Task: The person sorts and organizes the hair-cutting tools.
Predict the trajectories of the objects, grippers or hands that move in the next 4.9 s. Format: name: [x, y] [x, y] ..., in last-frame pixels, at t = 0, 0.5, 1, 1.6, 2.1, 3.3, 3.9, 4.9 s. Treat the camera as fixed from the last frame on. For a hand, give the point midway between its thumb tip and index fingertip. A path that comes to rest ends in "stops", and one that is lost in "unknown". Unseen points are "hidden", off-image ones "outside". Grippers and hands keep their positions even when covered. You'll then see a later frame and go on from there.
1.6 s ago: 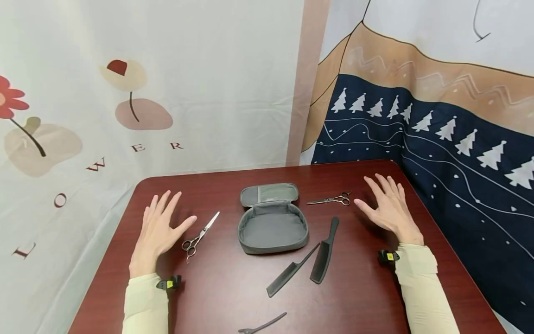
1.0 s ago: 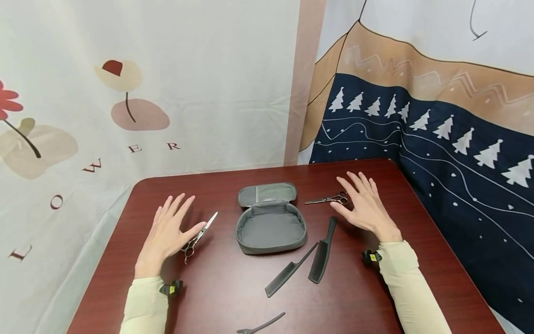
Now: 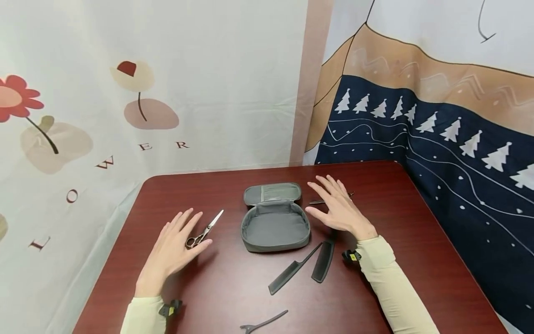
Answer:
left hand: [197, 228] [195, 239] [192, 243] [191, 245] [190, 248] [188, 254] [188, 251] [189, 237]
right hand: [301, 197] [285, 202] [279, 206] stops

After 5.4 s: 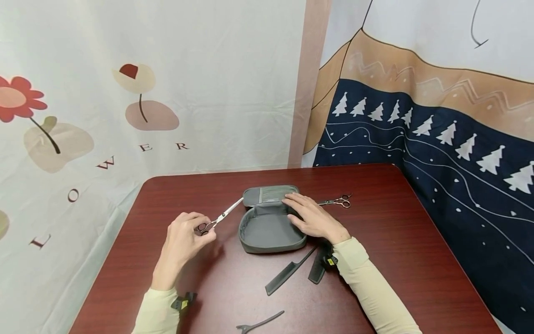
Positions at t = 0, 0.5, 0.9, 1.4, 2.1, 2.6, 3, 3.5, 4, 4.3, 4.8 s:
silver hair-cutting scissors: [219, 218] [237, 210] [250, 207] [259, 211] [265, 215] stops
left hand: [201, 230] [217, 220] [230, 216] [238, 218] [245, 221] [245, 222] [246, 223] [246, 225] stops
right hand: [278, 209] [282, 203] [282, 197] [273, 205] [269, 213] [271, 215] [271, 215] [270, 215] [269, 212] stops

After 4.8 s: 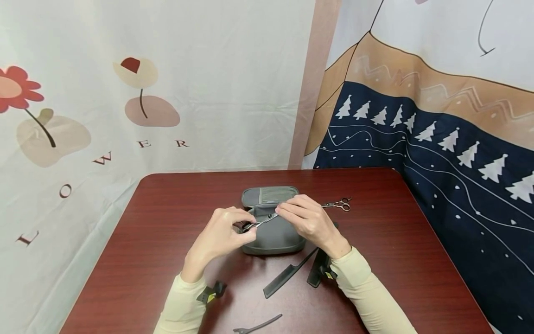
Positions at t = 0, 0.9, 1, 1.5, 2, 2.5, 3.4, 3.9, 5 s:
silver hair-cutting scissors: [267, 220] [267, 218] [268, 217] [271, 210] [275, 208] [278, 206] [280, 208] [280, 211] [278, 214]
left hand: [247, 229] [254, 217] [254, 214] [248, 206] [246, 204] [248, 206] [256, 214] [258, 220] [258, 222]
right hand: [272, 212] [275, 209] [277, 208] [280, 207] [280, 212] [284, 212] [286, 212] [285, 213] [283, 215]

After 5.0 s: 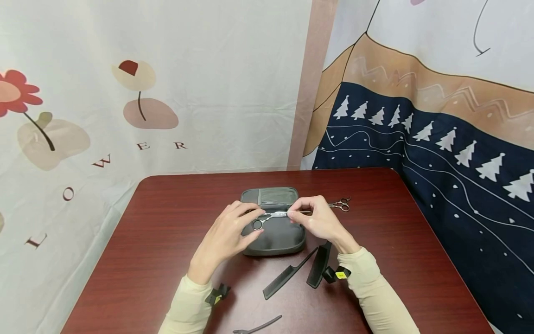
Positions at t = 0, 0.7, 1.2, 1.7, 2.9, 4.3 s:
silver hair-cutting scissors: [277, 214] [275, 213] [273, 213] [269, 211] [247, 197] [237, 198]
left hand: [256, 223] [254, 221] [253, 220] [249, 219] [224, 207] [218, 206]
right hand: [281, 216] [277, 215] [276, 211] [276, 204] [284, 205] [283, 212]

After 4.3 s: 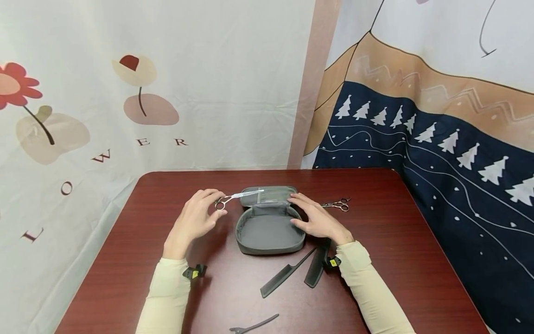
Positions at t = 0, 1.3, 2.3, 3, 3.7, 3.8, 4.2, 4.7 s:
silver hair-cutting scissors: [237, 196] [233, 191] [234, 194] [241, 192] [246, 191] [247, 191] [250, 190] [253, 190]
left hand: [217, 204] [217, 198] [216, 199] [225, 197] [232, 194] [233, 193] stops

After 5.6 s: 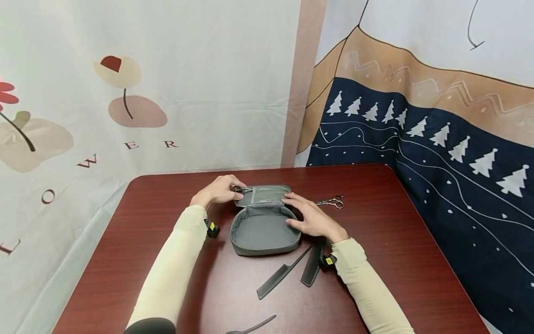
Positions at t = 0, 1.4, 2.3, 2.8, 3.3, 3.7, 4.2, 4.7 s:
left hand: [237, 192] [246, 191] [244, 191] [247, 187] [243, 183] [239, 193] [238, 214] [241, 224]

